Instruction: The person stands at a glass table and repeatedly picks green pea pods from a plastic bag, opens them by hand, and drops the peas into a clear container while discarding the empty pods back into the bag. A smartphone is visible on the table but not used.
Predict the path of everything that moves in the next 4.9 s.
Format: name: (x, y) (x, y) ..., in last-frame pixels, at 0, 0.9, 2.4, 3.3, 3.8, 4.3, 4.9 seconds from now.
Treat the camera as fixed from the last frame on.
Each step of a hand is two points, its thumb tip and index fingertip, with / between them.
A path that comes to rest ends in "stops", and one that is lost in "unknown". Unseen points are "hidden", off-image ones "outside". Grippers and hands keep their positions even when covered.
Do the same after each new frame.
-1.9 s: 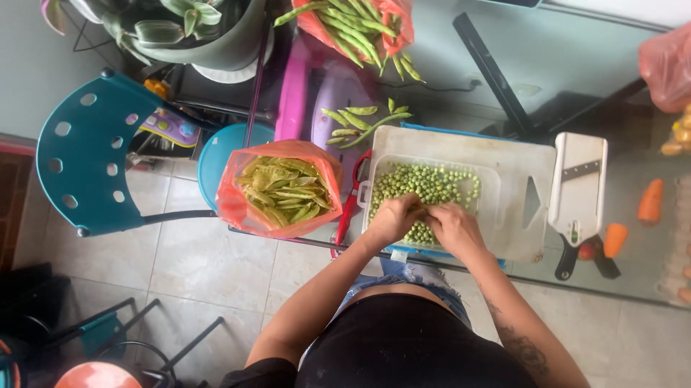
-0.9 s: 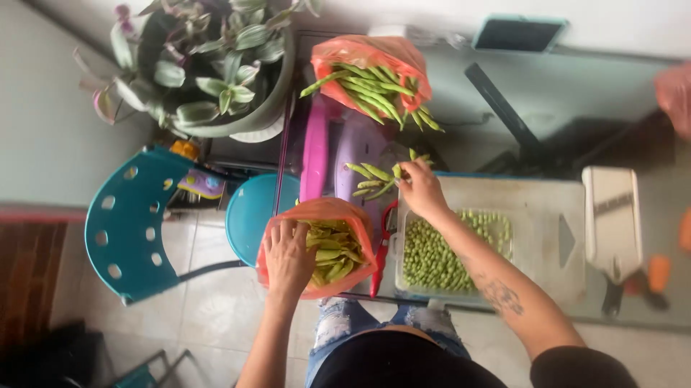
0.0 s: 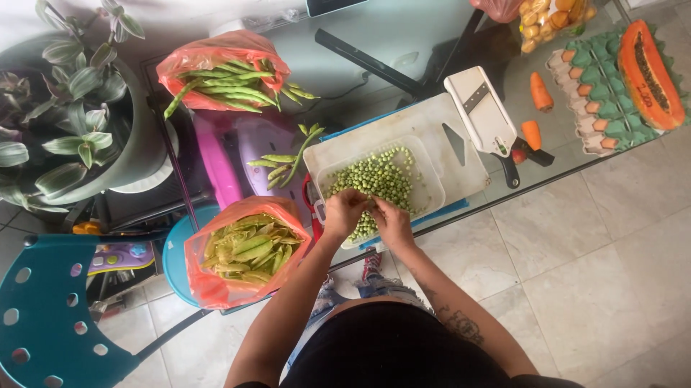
green pea pod: (280, 158) (280, 158) (280, 158) (306, 191) (374, 193) (370, 195) (364, 187)
left hand: (367, 205)/(366, 200) (374, 210)/(367, 204) (219, 211)/(214, 222) (286, 208)/(259, 182) (374, 192)/(365, 185) (367, 198)/(362, 197) (365, 188)/(355, 191)
right hand: (373, 209)/(371, 196) (370, 208)/(377, 205) (283, 165)/(276, 158) (306, 199)/(296, 187) (370, 199)/(369, 194) (369, 202)/(370, 189) (368, 195)/(370, 188)

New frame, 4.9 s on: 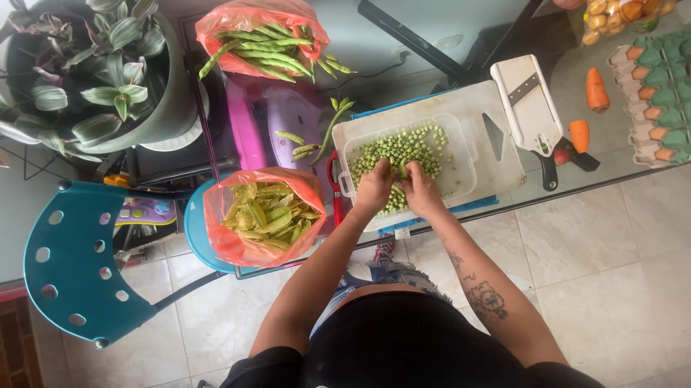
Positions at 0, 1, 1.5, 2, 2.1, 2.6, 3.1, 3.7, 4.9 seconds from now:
green pea pod: (303, 149) (303, 149) (320, 163) (388, 165) (392, 165) (396, 176) (400, 176) hidden hidden
green pea pod: (289, 137) (289, 137) (289, 137) (289, 137) (289, 137) (289, 137) (289, 137) (290, 140) (401, 168)
left hand: (401, 173)/(389, 176) (252, 213)/(253, 209) (304, 188)/(294, 179) (386, 170)/(384, 161) (391, 171)/(388, 164) (394, 178)/(390, 175) (399, 180)/(395, 175) (252, 210)/(251, 210) (406, 168)/(398, 160)
right hand: (402, 182)/(405, 174) (317, 163)/(311, 156) (318, 172)/(314, 157) (391, 173)/(387, 153) (400, 175)/(392, 153) (399, 184)/(400, 171) (406, 181)/(406, 175) (304, 147)/(297, 134) (408, 171)/(404, 156)

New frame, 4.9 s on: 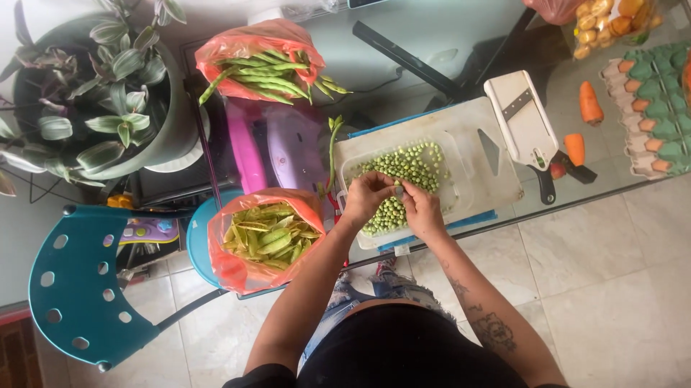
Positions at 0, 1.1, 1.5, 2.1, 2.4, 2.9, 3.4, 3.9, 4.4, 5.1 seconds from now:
small green pea pod: (321, 190) (321, 190) (321, 190) (321, 190) (321, 190) (321, 190) (321, 190) (321, 190) (321, 190) (335, 186)
left hand: (400, 192)/(393, 184) (401, 196)/(394, 193) (392, 189)/(391, 179) (398, 205)/(398, 192) (396, 201)/(390, 188) (396, 201)/(393, 190) (391, 194)/(384, 191) (395, 189)/(388, 189) (396, 192)/(392, 192) (278, 250)/(246, 219)
right hand: (403, 194)/(398, 180) (400, 197)/(405, 188) (396, 195)/(405, 188) (394, 194)/(404, 189) (394, 193)/(401, 188) (396, 194)/(400, 187) (396, 190)/(400, 187) (398, 183)/(417, 205) (402, 182)/(425, 201) (314, 188)/(313, 184)

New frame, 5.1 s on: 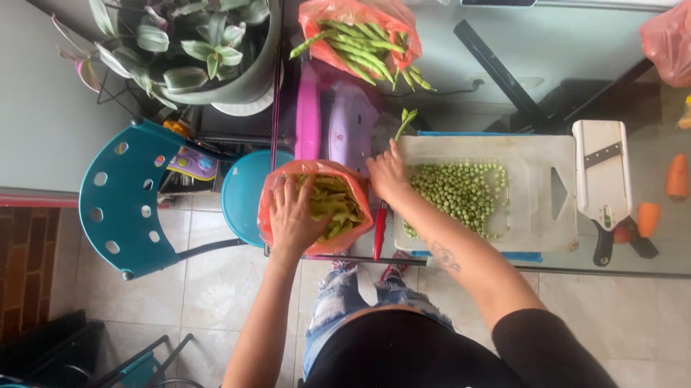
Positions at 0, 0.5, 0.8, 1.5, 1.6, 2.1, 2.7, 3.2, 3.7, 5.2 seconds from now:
small green pea pod: (400, 175) (411, 176) (453, 200) (451, 207) (456, 209) (424, 198) hidden hidden hidden hidden
green pea pod: hidden hidden hidden hidden hidden hidden hidden (385, 133) (456, 204) (461, 202)
left hand: (328, 217)/(310, 177) (390, 183)/(390, 165) (452, 200)/(451, 195) (452, 208)/(444, 204) (453, 209)/(446, 205) (424, 199)/(418, 197) (305, 216)/(298, 204) (356, 171)/(351, 165) (461, 204)/(459, 197) (467, 205)/(464, 201)
right hand: (375, 170)/(375, 166) (410, 179)/(410, 168) (455, 206)/(458, 200) (446, 222)/(455, 200) (448, 217)/(453, 205) (421, 201)/(427, 191) (377, 94)/(381, 74) (392, 142)/(387, 130) (453, 209)/(453, 201) (461, 210)/(467, 203)

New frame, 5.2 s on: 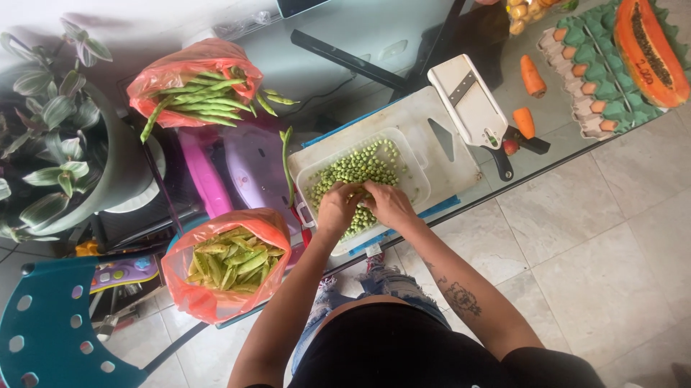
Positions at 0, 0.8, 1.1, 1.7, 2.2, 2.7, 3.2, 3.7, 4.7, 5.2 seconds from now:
green pea pod: (361, 194) (362, 197) (346, 196) hidden hidden hidden hidden hidden hidden hidden
handful of green pea pods: (274, 100) (274, 100) (274, 100) (288, 100) (294, 107) (300, 125) (295, 133) stops
green pea pod: hidden hidden hidden hidden hidden hidden (343, 183) (356, 197) (359, 194) (322, 206)
left hand: (364, 195)/(361, 192) (367, 198)/(365, 195) (336, 201)/(333, 203) (238, 274)/(204, 254) (240, 273)/(214, 254) (219, 261)/(201, 248) (346, 190)/(342, 185) (357, 201)/(352, 198) (358, 195)/(357, 194) (319, 211)/(313, 202)
right hand: (365, 200)/(367, 192) (368, 202)/(371, 196) (356, 204)/(362, 195) (242, 110)/(227, 76) (254, 104)/(253, 93) (301, 125)/(274, 88) (350, 197)/(341, 170) (360, 205)/(356, 187) (360, 203)/(363, 193) (335, 207)/(336, 205)

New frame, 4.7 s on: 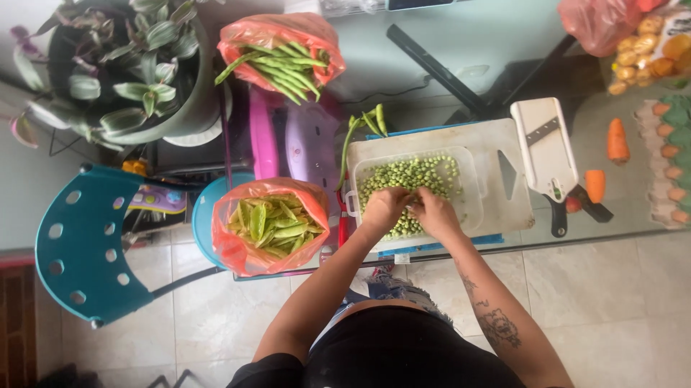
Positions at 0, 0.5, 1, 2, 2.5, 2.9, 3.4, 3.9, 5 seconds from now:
green pea pod: (412, 198) (380, 199) hidden hidden hidden hidden hidden hidden hidden
green pea pod: (381, 117) (381, 117) (367, 112) (397, 192) (404, 201) (400, 206) (401, 203) (398, 196) hidden
left hand: (412, 199)/(410, 198) (377, 203)/(373, 193) (255, 224)/(239, 218) (398, 197)/(392, 195) (400, 211)/(396, 208) (400, 211)/(397, 207) (402, 209)/(400, 209) (400, 202)/(397, 201) (344, 195)/(336, 192)
right hand: (410, 207)/(415, 198) (392, 204)/(392, 202) (357, 111)/(367, 106) (403, 200)/(399, 189) (399, 217)/(407, 204) (403, 216)/(404, 207) (410, 211)/(410, 207) (407, 201)/(403, 191) (381, 191)/(384, 180)

